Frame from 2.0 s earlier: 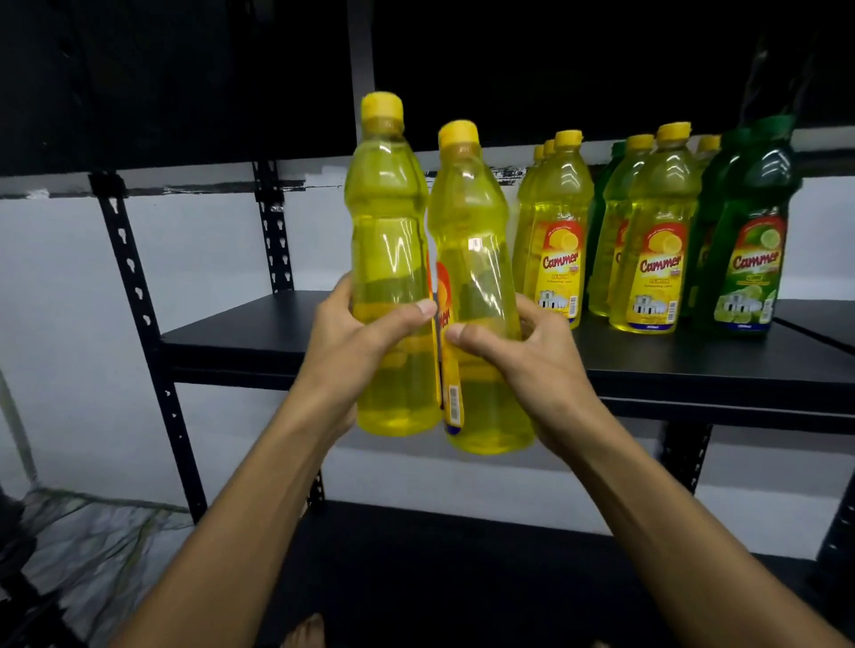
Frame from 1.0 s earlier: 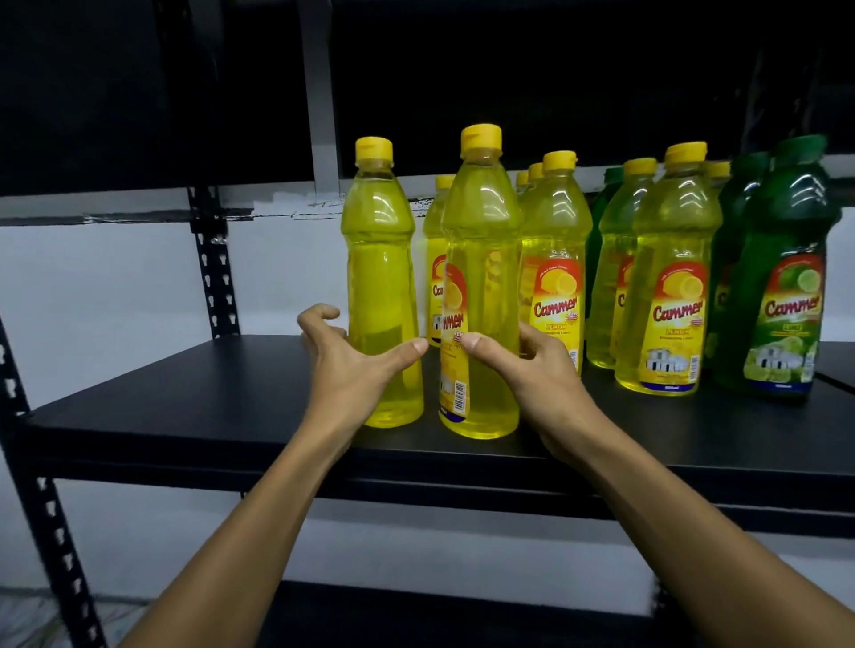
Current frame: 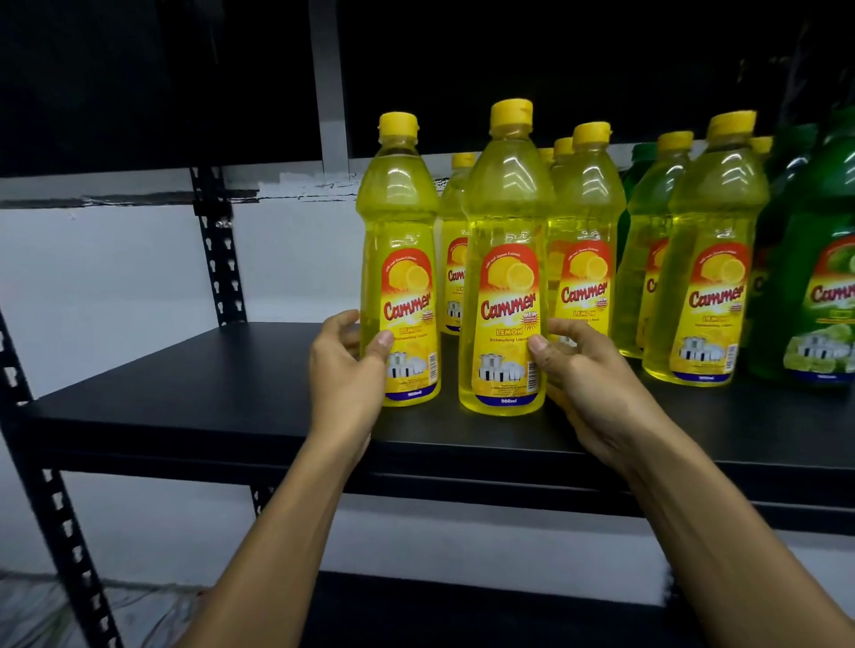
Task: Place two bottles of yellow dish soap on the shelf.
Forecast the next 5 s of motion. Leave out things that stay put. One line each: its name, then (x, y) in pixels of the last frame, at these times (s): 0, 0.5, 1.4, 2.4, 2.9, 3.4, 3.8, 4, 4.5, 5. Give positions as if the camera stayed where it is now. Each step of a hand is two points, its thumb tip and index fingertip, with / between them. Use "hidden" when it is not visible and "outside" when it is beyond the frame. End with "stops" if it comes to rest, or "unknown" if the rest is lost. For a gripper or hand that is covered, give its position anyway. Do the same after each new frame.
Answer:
yellow dish soap bottle: (401, 265) (398, 264) (379, 264) (378, 260) (387, 261) (450, 267) stops
yellow dish soap bottle: (506, 265) (503, 267) (460, 261) (466, 256) stops
left hand: (382, 326)/(359, 306) (416, 330)/(403, 322) (392, 325)/(386, 321) (358, 369)/(331, 356) (364, 371)/(357, 367) (383, 377)/(360, 365) (382, 376)/(361, 364) (383, 376)/(362, 364) (383, 377)/(362, 364) (399, 379)/(385, 377)
right hand: (526, 339)/(531, 321) (496, 361)/(524, 323) (447, 325)/(476, 319) (411, 309)/(438, 270) (366, 346)/(394, 309) (425, 356)/(465, 302) (435, 349)/(469, 306) (433, 347)/(480, 302) (442, 345)/(476, 330) (508, 315)/(525, 298)

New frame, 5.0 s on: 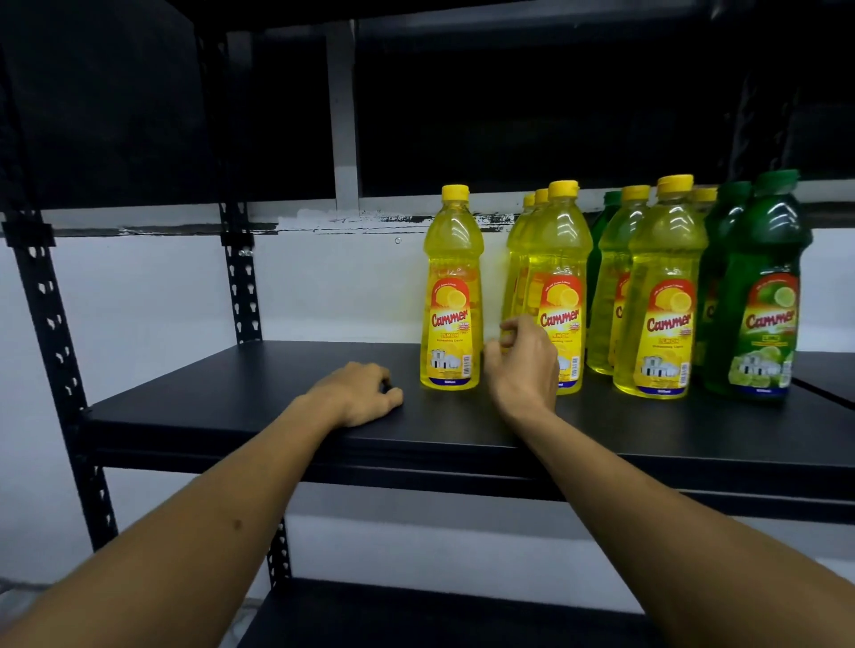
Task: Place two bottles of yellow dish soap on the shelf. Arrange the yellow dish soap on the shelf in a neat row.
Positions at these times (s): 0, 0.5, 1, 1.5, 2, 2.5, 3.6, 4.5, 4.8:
yellow dish soap bottle: (558, 290) (553, 291) (477, 299) (360, 294) (277, 288) (263, 282) (260, 280) stops
left hand: (402, 390)/(388, 390) (411, 390)/(398, 386) (443, 353)/(419, 338) (386, 360)/(342, 330) (295, 343)/(270, 336) (274, 325)/(256, 318) (266, 334)/(246, 329) (336, 380)/(328, 385) (336, 381)/(328, 384)
right hand: (494, 336)/(508, 322) (520, 366)/(576, 344) (470, 408)/(483, 361) (424, 413)/(438, 416) (328, 380)/(341, 387) (319, 360)/(327, 364) (320, 360)/(327, 363) (426, 316)/(461, 297) (419, 352)/(471, 325)

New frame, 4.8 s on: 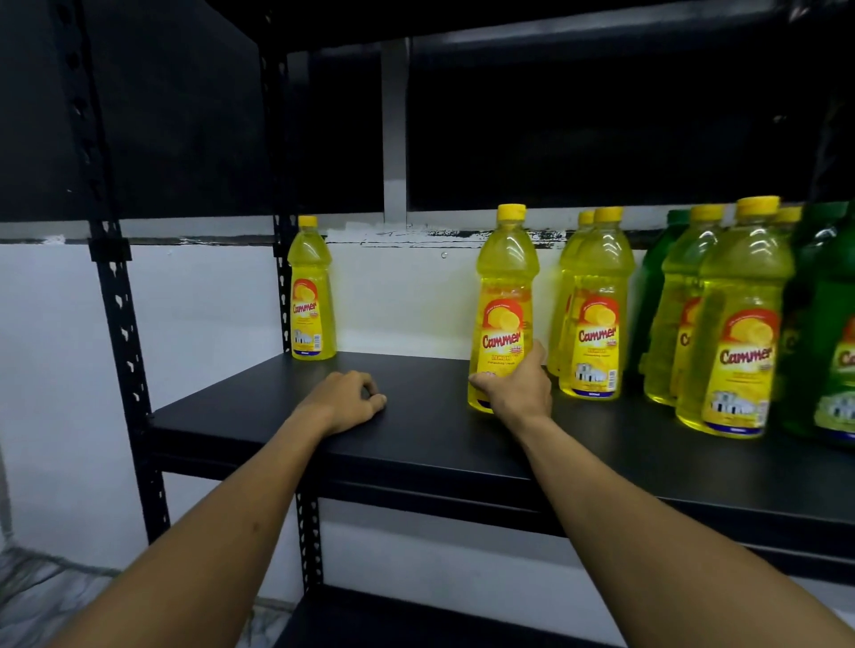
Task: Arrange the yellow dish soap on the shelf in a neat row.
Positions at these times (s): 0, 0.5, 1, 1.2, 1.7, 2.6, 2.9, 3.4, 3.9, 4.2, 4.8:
yellow dish soap bottle: (505, 310) (416, 312) (394, 310) (359, 309) (289, 301) stops
left hand: (383, 398)/(375, 400) (387, 359)/(380, 364) (394, 395)/(379, 358) (362, 385)/(337, 358) (291, 368)/(278, 354) (285, 353)/(278, 341) (284, 352)/(274, 343) (278, 366)/(263, 358) (337, 394)/(324, 406) (422, 401)/(412, 411) (484, 399)/(470, 411)
right hand: (469, 373)/(522, 347) (415, 418)/(430, 381) (414, 412)/(436, 418) (411, 402)/(430, 408) (385, 383)/(396, 386) (385, 377)/(394, 379) (386, 377)/(394, 378) (400, 382)/(407, 387) (454, 391)/(461, 400) (544, 385)/(545, 396) (571, 375)/(621, 349)

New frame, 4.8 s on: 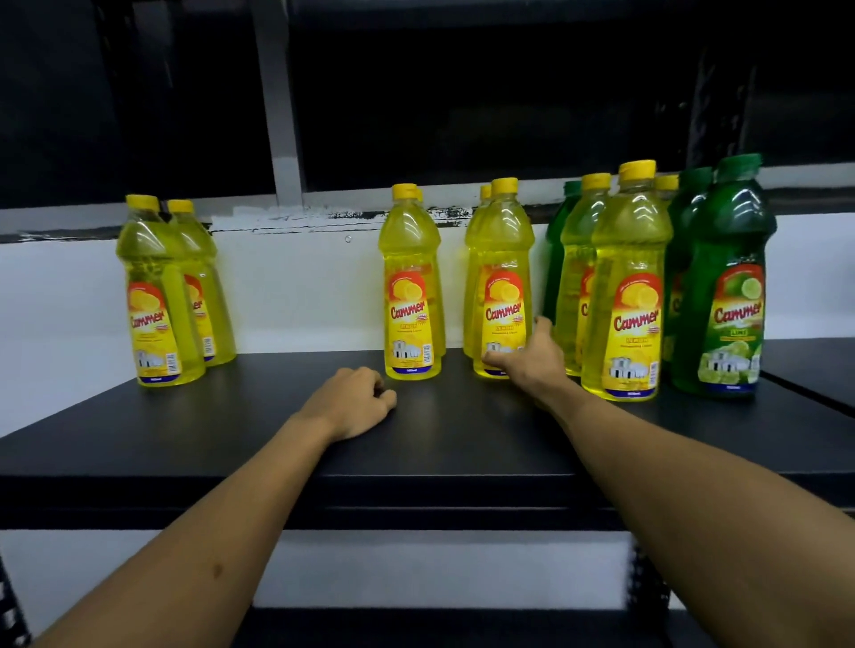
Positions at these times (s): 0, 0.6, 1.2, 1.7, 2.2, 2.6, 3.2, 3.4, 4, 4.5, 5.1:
yellow dish soap bottle: (410, 286) (410, 286) (410, 286) (410, 286) (410, 286) (410, 286) (410, 286) (410, 286) (410, 286) (408, 287) (313, 297)
yellow dish soap bottle: (504, 283) (480, 290) (386, 300) (293, 303) (132, 309) (105, 305) stops
left hand: (392, 391)/(379, 405) (404, 383)/(384, 397) (412, 378)/(369, 339) (315, 381)/(275, 350) (158, 378)/(133, 367) (109, 375)/(79, 362) (108, 370)/(87, 357) (123, 385)/(80, 364) (269, 396)/(272, 394) (344, 383)/(328, 386) (345, 353)/(286, 317)
right hand: (480, 355)/(528, 325) (460, 370)/(491, 337) (415, 411)/(425, 394) (353, 409)/(374, 412) (241, 403)/(264, 409) (254, 390)/(277, 392) (256, 391)/(276, 392) (261, 391)/(280, 394) (363, 340)/(372, 316) (385, 346)/(433, 309) (353, 395)/(365, 351)

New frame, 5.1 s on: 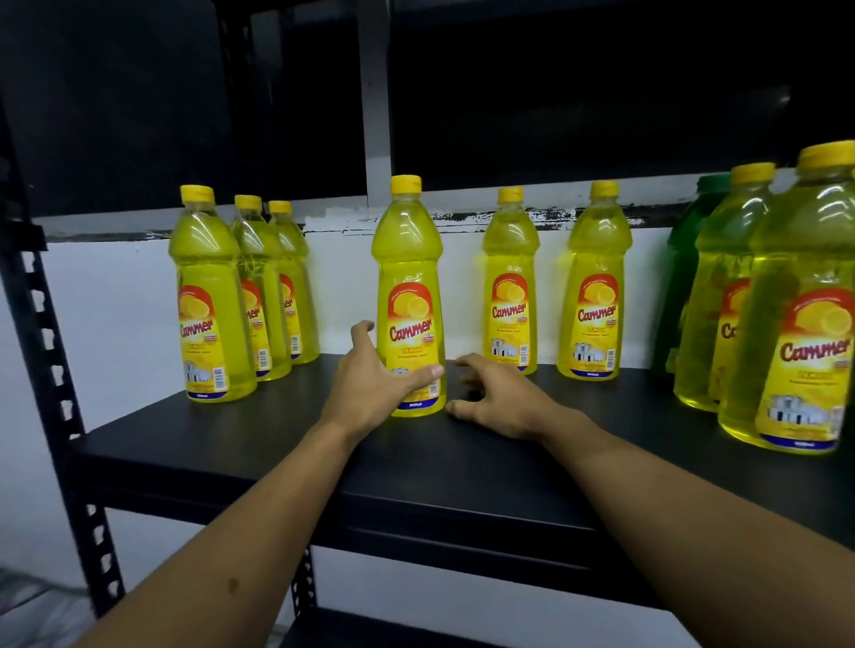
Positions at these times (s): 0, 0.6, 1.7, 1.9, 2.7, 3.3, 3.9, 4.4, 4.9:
yellow dish soap bottle: (409, 301) (371, 295) (352, 286) stops
yellow dish soap bottle: (510, 285) (510, 285) (510, 285) (510, 285) (491, 287) (383, 298) (314, 294) stops
left hand: (437, 363)/(376, 321) (394, 348)/(350, 329) (366, 354)/(333, 334) (378, 353)/(351, 328) (441, 359)/(418, 361) (418, 341)/(356, 314) (346, 334)/(287, 320) (345, 336)/(294, 314) (394, 344)/(386, 311)
right hand: (442, 409)/(453, 361) (435, 392)/(451, 394) (439, 385)/(450, 385) (481, 346)/(488, 340) (478, 360)/(510, 327) (431, 393)/(450, 352) (439, 392)/(453, 365) (439, 391)/(453, 362) (536, 315)/(536, 311)

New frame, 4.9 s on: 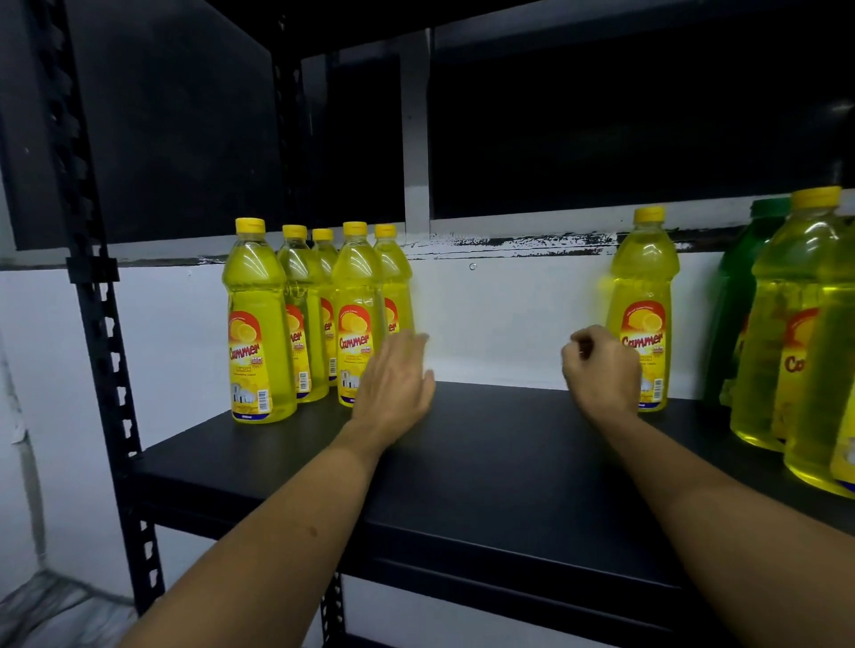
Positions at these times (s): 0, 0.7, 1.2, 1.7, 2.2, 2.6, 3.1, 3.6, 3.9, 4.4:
yellow dish soap bottle: (641, 311) (633, 311) (473, 319) (396, 326) (316, 328) (326, 328) stops
yellow dish soap bottle: (826, 361) (826, 361) (826, 361) (826, 361) (826, 361) (826, 361) (826, 361) (826, 361) (826, 361) outside
left hand: (430, 369)/(422, 337) (461, 415)/(442, 418) (466, 364)/(423, 325) (427, 364)/(353, 320) (345, 366)/(277, 349) (349, 364)/(289, 343) (356, 366)/(296, 358) (365, 415)/(311, 378) (472, 450)/(449, 433) (631, 478)/(599, 479)
right hand: (576, 343)/(575, 338) (600, 374)/(656, 358) (481, 414)/(493, 354) (465, 421)/(466, 411) (469, 436)/(474, 437) (470, 437)/(476, 439) (470, 436)/(474, 438) (484, 442)/(486, 420) (572, 427)/(577, 377) (806, 416)/outside

